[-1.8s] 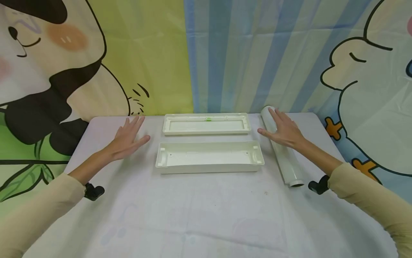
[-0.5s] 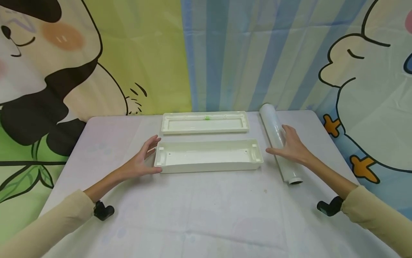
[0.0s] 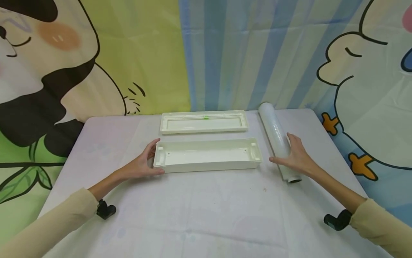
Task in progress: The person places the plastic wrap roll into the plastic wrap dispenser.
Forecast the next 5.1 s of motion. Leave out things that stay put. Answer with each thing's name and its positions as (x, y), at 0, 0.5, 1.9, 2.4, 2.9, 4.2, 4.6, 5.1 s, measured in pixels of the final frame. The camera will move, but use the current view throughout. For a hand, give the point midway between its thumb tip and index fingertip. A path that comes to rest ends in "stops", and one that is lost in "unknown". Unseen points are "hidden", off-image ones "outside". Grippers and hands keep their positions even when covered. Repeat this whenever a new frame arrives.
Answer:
plastic wrap roll: (277, 139) (277, 139) (277, 139) (277, 138) (277, 138) (295, 129) (303, 123) (309, 118)
right hand: (279, 146) (281, 155) (286, 161) (286, 160) (286, 160) (314, 143) (335, 128) (351, 117)

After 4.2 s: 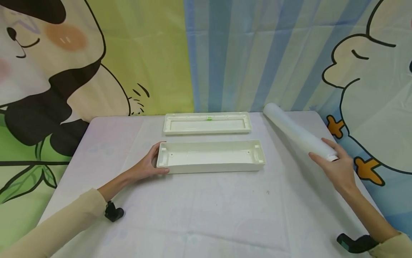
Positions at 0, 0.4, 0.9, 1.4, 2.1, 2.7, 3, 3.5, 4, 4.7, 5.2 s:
plastic wrap roll: (299, 132) (308, 126) (314, 121) (288, 128) (253, 138) (213, 147) (211, 148) (212, 148) (212, 147) (210, 152) (211, 153)
right hand: (319, 146) (341, 132) (357, 120) unknown

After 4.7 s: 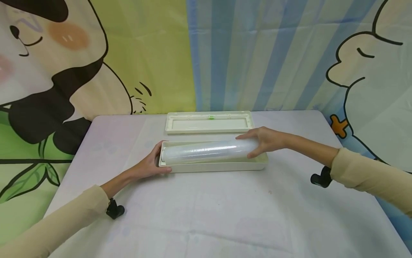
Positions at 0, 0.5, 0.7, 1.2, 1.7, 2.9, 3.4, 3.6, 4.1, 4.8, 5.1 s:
white dispenser lid with green label: (209, 122) (209, 122) (209, 122) (209, 122) (209, 122) (209, 123) (209, 123) (209, 123) (213, 117) (217, 128) (215, 133)
left hand: (167, 155) (167, 155) (168, 156) (168, 156) (168, 156) (168, 156) (168, 156) (168, 155) (169, 156) (168, 155) (162, 148)
right hand: (241, 148) (241, 152) (241, 152) (243, 152) (248, 132) (241, 121) (240, 122) (241, 122) (247, 118) (260, 127) (258, 131)

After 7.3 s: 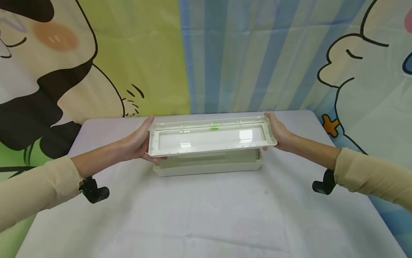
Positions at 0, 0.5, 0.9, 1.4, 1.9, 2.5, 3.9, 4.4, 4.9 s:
white dispenser lid with green label: (212, 137) (211, 136) (208, 131) (205, 132) (207, 145) (210, 155) stops
left hand: (159, 124) (162, 128) (158, 123) (152, 136) (162, 157) (169, 165) (166, 159) stops
right hand: (259, 119) (258, 120) (257, 113) (258, 132) (252, 148) (248, 158) (249, 154) stops

